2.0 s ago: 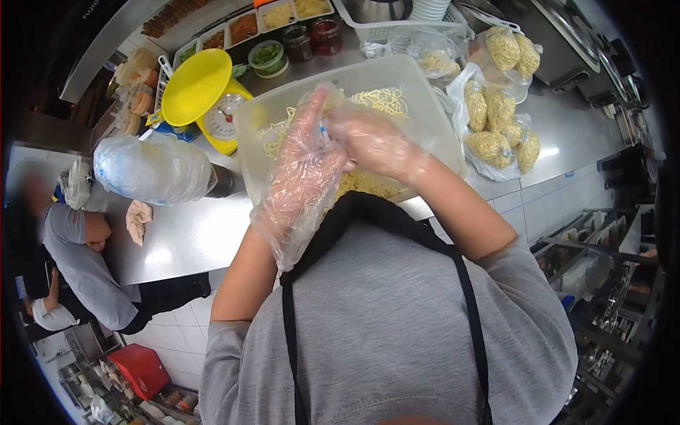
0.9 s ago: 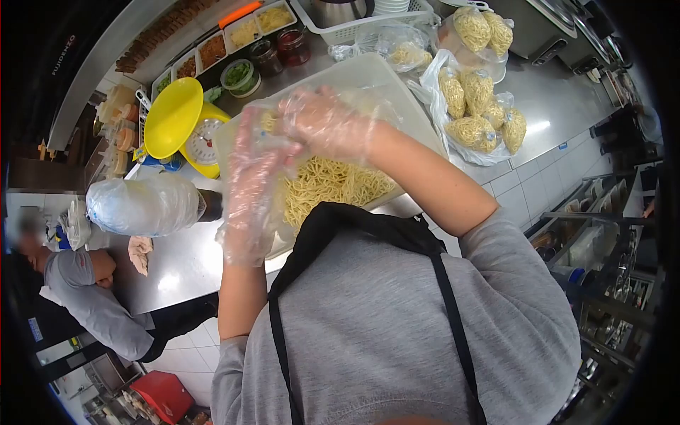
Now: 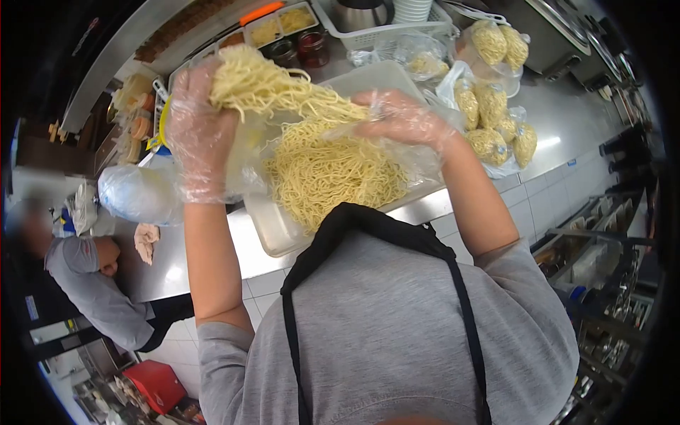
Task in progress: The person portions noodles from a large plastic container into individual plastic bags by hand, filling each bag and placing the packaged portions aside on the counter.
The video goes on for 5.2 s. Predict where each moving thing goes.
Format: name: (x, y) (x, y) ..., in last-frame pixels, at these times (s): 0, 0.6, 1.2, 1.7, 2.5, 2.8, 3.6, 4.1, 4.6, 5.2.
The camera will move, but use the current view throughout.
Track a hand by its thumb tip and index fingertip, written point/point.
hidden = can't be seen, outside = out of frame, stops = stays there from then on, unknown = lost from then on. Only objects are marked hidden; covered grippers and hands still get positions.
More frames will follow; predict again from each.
clear plastic portion bag: (253, 138) (290, 139) (305, 161) (319, 161) (309, 161) (304, 163) (305, 149) (289, 148) (304, 158) (315, 163)
handful of yellow noodles: (266, 87) (289, 103) (299, 124) (302, 136) (297, 146) (303, 140) (308, 151) (294, 157) (301, 141) (294, 130)
left hand: (227, 96)/(224, 61) (274, 108)/(250, 75) (282, 149)/(269, 106) (315, 153)/(300, 122) (279, 166)/(279, 140) (252, 158)/(262, 137) (244, 164)/(259, 126) (245, 155)/(259, 87) (258, 153)/(273, 118) (307, 148)/(298, 132)
right hand: (355, 136)/(353, 98) (324, 149)/(313, 71) (300, 150)/(280, 111) (310, 116)/(294, 102) (342, 106)/(319, 78) (314, 161)/(289, 128) outside (321, 77)/(302, 61) (323, 128)/(316, 123) (303, 131)/(288, 122)

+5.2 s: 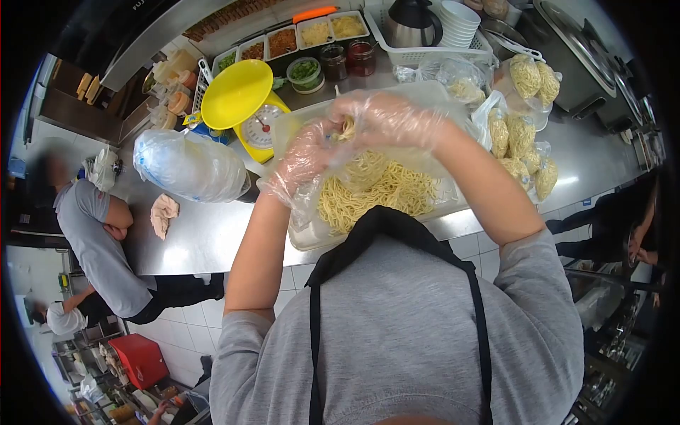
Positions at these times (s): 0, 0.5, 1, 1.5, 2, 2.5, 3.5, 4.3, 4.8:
clear plastic portion bag: (359, 165) (364, 153) (367, 155) (359, 160) (363, 156) (364, 152) (348, 148) (362, 140) (363, 154)
handful of yellow noodles: (346, 130) (349, 100) (343, 105) (340, 111) (349, 116) (377, 116) (346, 135) (360, 138) (356, 135)
left hand: (355, 149)/(346, 133) (348, 143)/(347, 126) (350, 130)/(348, 122) (343, 131)/(338, 116) (338, 135)/(335, 124) (323, 147)/(323, 139) (335, 155)/(336, 140) (338, 155)/(340, 130) (353, 152)/(349, 104)
right hand: (355, 132)/(341, 122) (357, 77)/(349, 57) (353, 75)/(327, 56) (345, 133)/(354, 120) (372, 116)/(382, 118) (458, 84)/(455, 76) (368, 141)/(344, 113) (390, 94)/(391, 80) (371, 147)/(368, 142)

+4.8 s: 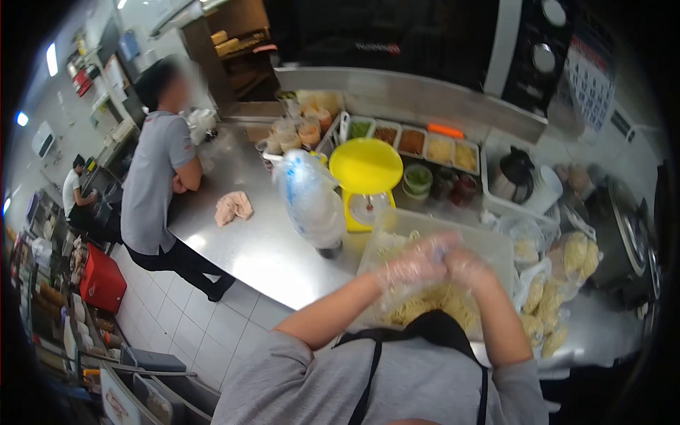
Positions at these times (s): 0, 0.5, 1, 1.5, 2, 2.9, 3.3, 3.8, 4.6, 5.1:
clear plastic portion bag: (446, 274) (441, 259) (445, 256) (448, 263) (446, 271) (445, 279) (458, 260) (409, 174) (382, 162) (389, 162)
left hand: (441, 270)/(455, 234) (435, 243)/(435, 215) (436, 261)/(444, 224) (445, 245)/(446, 219) (436, 266)/(448, 251) (450, 272)/(445, 264) (457, 259)/(460, 241) (401, 136)/(403, 114) (372, 130)/(352, 120) (389, 136)/(384, 127)
right hand: (448, 270)/(447, 265) (464, 255)/(471, 231) (444, 254)/(448, 249) (455, 279)/(476, 226) (531, 236)/(526, 231) (488, 265)/(484, 253) (490, 273)/(492, 268) (468, 283)/(474, 279) stops

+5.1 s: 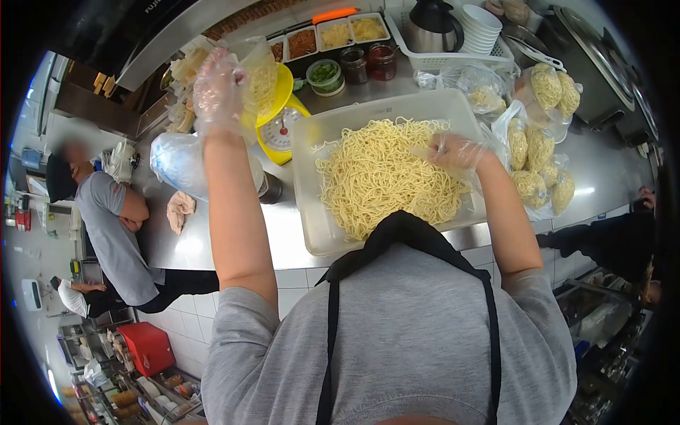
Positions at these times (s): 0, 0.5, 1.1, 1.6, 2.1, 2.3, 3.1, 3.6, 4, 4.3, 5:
clear plastic portion bag: (255, 81) (363, 142) (406, 157) (393, 157) (402, 145) (392, 158) (348, 175) (373, 173) (359, 162) (390, 150) (400, 169)
left hand: (234, 58)/(231, 52) (322, 131)/(335, 111) (351, 160)/(348, 145) (347, 151)/(339, 140) (355, 149)/(352, 136) (381, 157)/(375, 113) (357, 224)/(335, 99) (407, 189)/(421, 157) (393, 179)/(395, 137) (416, 188)/(424, 157) (414, 165)/(425, 146)
right hand: (430, 160)/(437, 152) (425, 128)/(423, 93) (443, 136)/(435, 129) (448, 142)/(442, 121) (425, 145)/(416, 105) (395, 149)/(395, 127) (387, 170)/(384, 167) (363, 149)/(359, 135) (354, 170)/(334, 151) (397, 99)/(377, 109) (385, 146)/(377, 144)

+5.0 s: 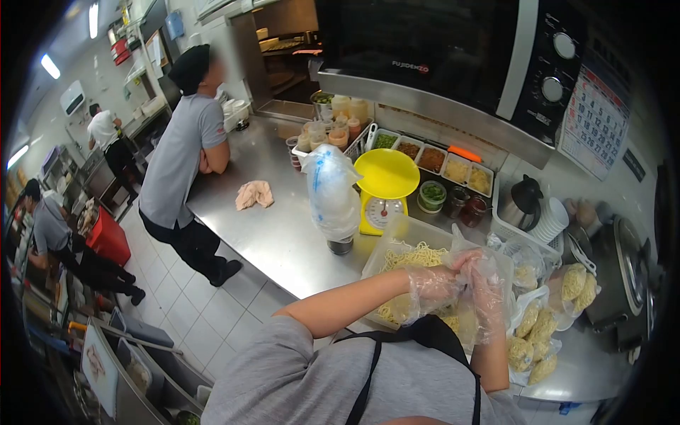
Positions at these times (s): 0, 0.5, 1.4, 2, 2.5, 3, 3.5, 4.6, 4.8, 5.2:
clear plastic portion bag: (461, 285) (475, 266) (470, 256) (470, 244) (470, 237) (479, 258) (470, 273) (448, 294) (448, 294) (454, 298)
left hand: (467, 288)/(479, 281) (459, 272)/(467, 249) (470, 265)/(483, 247) (441, 208)/(450, 206) (454, 220)/(457, 216) (465, 262)/(472, 248) (459, 269)/(463, 261) (440, 291)/(446, 287) (440, 294)/(441, 290) (447, 291)/(447, 286)
right hand: (469, 265)/(463, 262) (506, 281)/(482, 243) (472, 257)/(467, 250) (485, 252)/(489, 229) (459, 246)/(477, 227) (505, 240)/(502, 230) (524, 260)/(525, 246) (462, 297)/(469, 299) (462, 300)/(467, 301) (466, 296)/(470, 295)

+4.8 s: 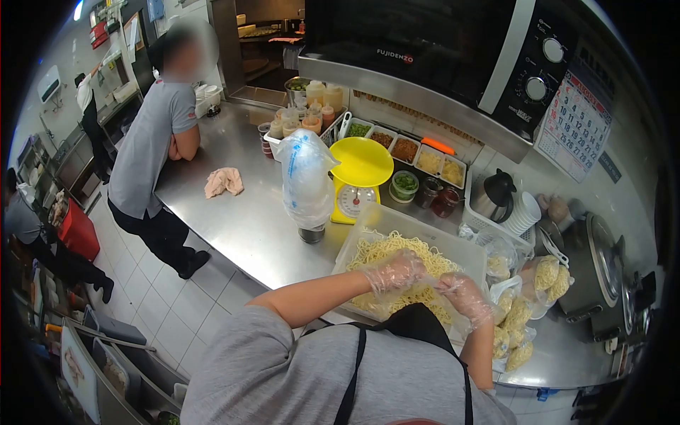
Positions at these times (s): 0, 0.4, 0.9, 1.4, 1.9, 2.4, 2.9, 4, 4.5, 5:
clear plastic portion bag: (423, 283) (430, 286) (431, 286) (452, 237) (422, 233) (416, 272) (413, 273) (411, 277) (410, 279) (407, 281)
left hand: (415, 283)/(415, 278) (422, 279)/(423, 274) (415, 282)/(417, 277) (433, 240)/(435, 243) (425, 240)/(423, 241) (421, 260)/(420, 259) (418, 264)/(414, 259) (410, 261)/(413, 256) (413, 262)/(408, 258) (412, 260)/(406, 254)
right hand: (438, 288)/(443, 289) (443, 284)/(447, 283) (451, 287)/(455, 286) (434, 259)/(425, 258) (425, 261)/(427, 257) (436, 254)/(433, 255) (459, 246)/(449, 253) (416, 266)/(419, 266) (413, 265)/(415, 262) (410, 267)/(412, 266)

